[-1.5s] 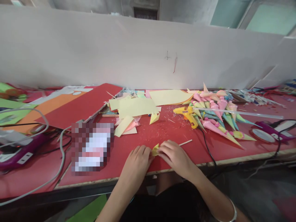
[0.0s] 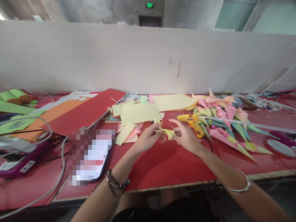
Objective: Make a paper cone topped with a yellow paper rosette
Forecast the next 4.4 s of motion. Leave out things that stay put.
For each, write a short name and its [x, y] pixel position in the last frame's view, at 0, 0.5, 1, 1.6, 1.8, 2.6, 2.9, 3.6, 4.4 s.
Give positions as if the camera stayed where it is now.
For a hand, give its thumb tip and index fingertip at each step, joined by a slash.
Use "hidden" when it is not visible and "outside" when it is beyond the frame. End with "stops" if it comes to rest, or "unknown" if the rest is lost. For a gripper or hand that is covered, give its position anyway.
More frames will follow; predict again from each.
thin wooden stick: [176, 132] [179, 137] [181, 139] [180, 138] [181, 139] [179, 138] [174, 139] [177, 138] [166, 123]
folded yellow paper petal: [169, 134] [166, 135] [167, 137] [166, 134] [166, 137] [162, 135] [162, 136] [160, 136] [145, 147]
left hand: [165, 130]/[163, 135] [164, 131]/[163, 136] [162, 129]/[157, 141] [162, 129]/[155, 139] [162, 129]/[155, 143] [159, 128]/[154, 143] [159, 129]/[155, 142] [161, 130]/[155, 142] [139, 148]/[139, 152]
right hand: [171, 135]/[167, 123] [169, 135]/[163, 136] [167, 137]/[163, 138] [166, 136]/[164, 140] [167, 137]/[165, 139] [166, 136]/[163, 135] [163, 136]/[165, 141] [162, 137]/[162, 136] [159, 124]/[156, 124]

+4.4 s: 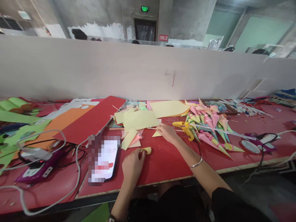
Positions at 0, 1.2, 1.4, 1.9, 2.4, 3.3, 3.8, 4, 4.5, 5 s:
thin wooden stick: [164, 129] [165, 141] [167, 148] [168, 150] [166, 151] [165, 154] [166, 156] [166, 155] [168, 155] [168, 150]
folded yellow paper petal: [147, 150] [145, 144] stops
folded yellow paper petal: [157, 134] [152, 150] [153, 149] [154, 146] [155, 147] [157, 150] [158, 151] [160, 151] [161, 153] [163, 146]
left hand: [142, 151]/[141, 155] [154, 150]/[160, 159] [151, 150]/[157, 153] [155, 148]/[154, 162] [158, 151]/[157, 162] [158, 151]/[155, 163] [159, 153]/[156, 163] [160, 155]/[159, 165] [116, 147]/[115, 140] [160, 149]/[161, 153]
right hand: [158, 131]/[155, 130] [161, 146]/[158, 138] [161, 149]/[157, 140] [164, 149]/[157, 146] [161, 150]/[157, 152] [160, 153]/[159, 159] [161, 157]/[157, 158] [161, 155]/[157, 157] [162, 154]/[161, 157] [163, 148]/[161, 152]

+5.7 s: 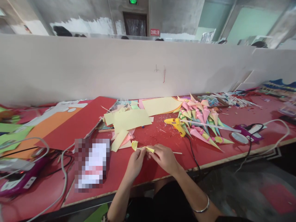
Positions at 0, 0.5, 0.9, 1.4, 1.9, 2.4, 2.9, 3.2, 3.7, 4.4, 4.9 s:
thin wooden stick: [159, 150] [159, 152] [157, 153] [157, 156] [155, 155] [158, 152] [157, 159] [156, 157] [156, 156] [159, 152] [153, 153]
folded yellow paper petal: [150, 150] [149, 153] [153, 150] [148, 153] [151, 152] [149, 154] [154, 156] [154, 155] [150, 155] [146, 150] [148, 151]
left hand: [147, 147]/[149, 157] [142, 148]/[145, 159] [144, 150]/[142, 161] [142, 146]/[139, 162] [143, 151]/[142, 159] [144, 146]/[143, 161] [148, 154]/[148, 159] [150, 150]/[147, 166] [148, 149]/[144, 164] [143, 144]/[139, 158] [145, 149]/[141, 161]
right hand: [151, 152]/[147, 149] [152, 154]/[146, 151] [150, 152]/[154, 163] [148, 155]/[143, 149] [148, 155]/[150, 165] [148, 154]/[147, 154] [152, 157]/[152, 168] [150, 156]/[150, 166] [148, 157]/[150, 166] [149, 151]/[149, 153] [147, 154]/[149, 164]

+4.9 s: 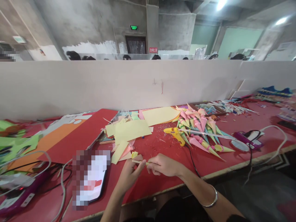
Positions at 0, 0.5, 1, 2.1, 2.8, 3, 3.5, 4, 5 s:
thin wooden stick: [154, 164] [159, 161] [159, 162] [174, 164] [175, 165] [174, 164] [163, 159] [154, 160] [156, 163]
folded yellow paper petal: [148, 161] [150, 162] [147, 160] [138, 142] [138, 142] [138, 142] [135, 142] [133, 142] [145, 143]
pale yellow paper sheet: [131, 130] [131, 130] [131, 130] [132, 126] [132, 121] [134, 122] [137, 125] stops
left hand: [145, 160]/[142, 172] [147, 159]/[143, 175] [142, 160]/[139, 171] [132, 133]/[135, 131] [125, 132]/[132, 125] [133, 139]/[136, 133] [143, 149]/[145, 144] [139, 159]/[138, 153] [134, 158]/[135, 150]
right hand: [147, 165]/[150, 175] [150, 164]/[154, 165] [153, 163]/[149, 155] [168, 163]/[164, 159] [169, 164]/[164, 159] [169, 162]/[164, 158] [153, 151]/[150, 147] [136, 143]/[133, 143] [159, 165]/[158, 164]

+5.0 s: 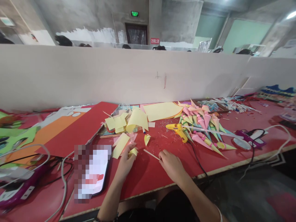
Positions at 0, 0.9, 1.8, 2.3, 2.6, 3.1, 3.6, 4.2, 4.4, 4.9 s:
thin wooden stick: [158, 158] [149, 150] stops
folded yellow paper petal: [133, 152] [140, 153] [144, 152] [157, 151] [154, 151] [153, 153] [152, 162] stops
left hand: [135, 153]/[137, 145] [143, 155]/[141, 142] [143, 156]/[140, 148] unknown
right hand: [161, 161]/[159, 160] [148, 150]/[144, 149] [151, 152]/[149, 154] [160, 149]/[160, 151] [158, 149]/[157, 152] [157, 153]/[157, 155] [156, 156]/[154, 153] [159, 162]/[153, 159] [158, 163]/[152, 160] [158, 164]/[155, 156]

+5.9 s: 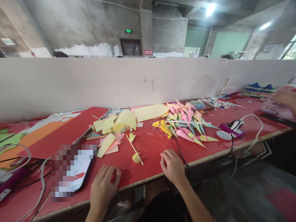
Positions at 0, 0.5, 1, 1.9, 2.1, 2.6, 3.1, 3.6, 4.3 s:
left hand: [117, 169]/[118, 173] [118, 169]/[117, 170] [120, 168]/[121, 170] [124, 169]/[125, 167] [127, 169]/[128, 163] [135, 162]/[134, 151] [139, 162]/[137, 149] [140, 161]/[138, 150] [140, 157]/[138, 153]

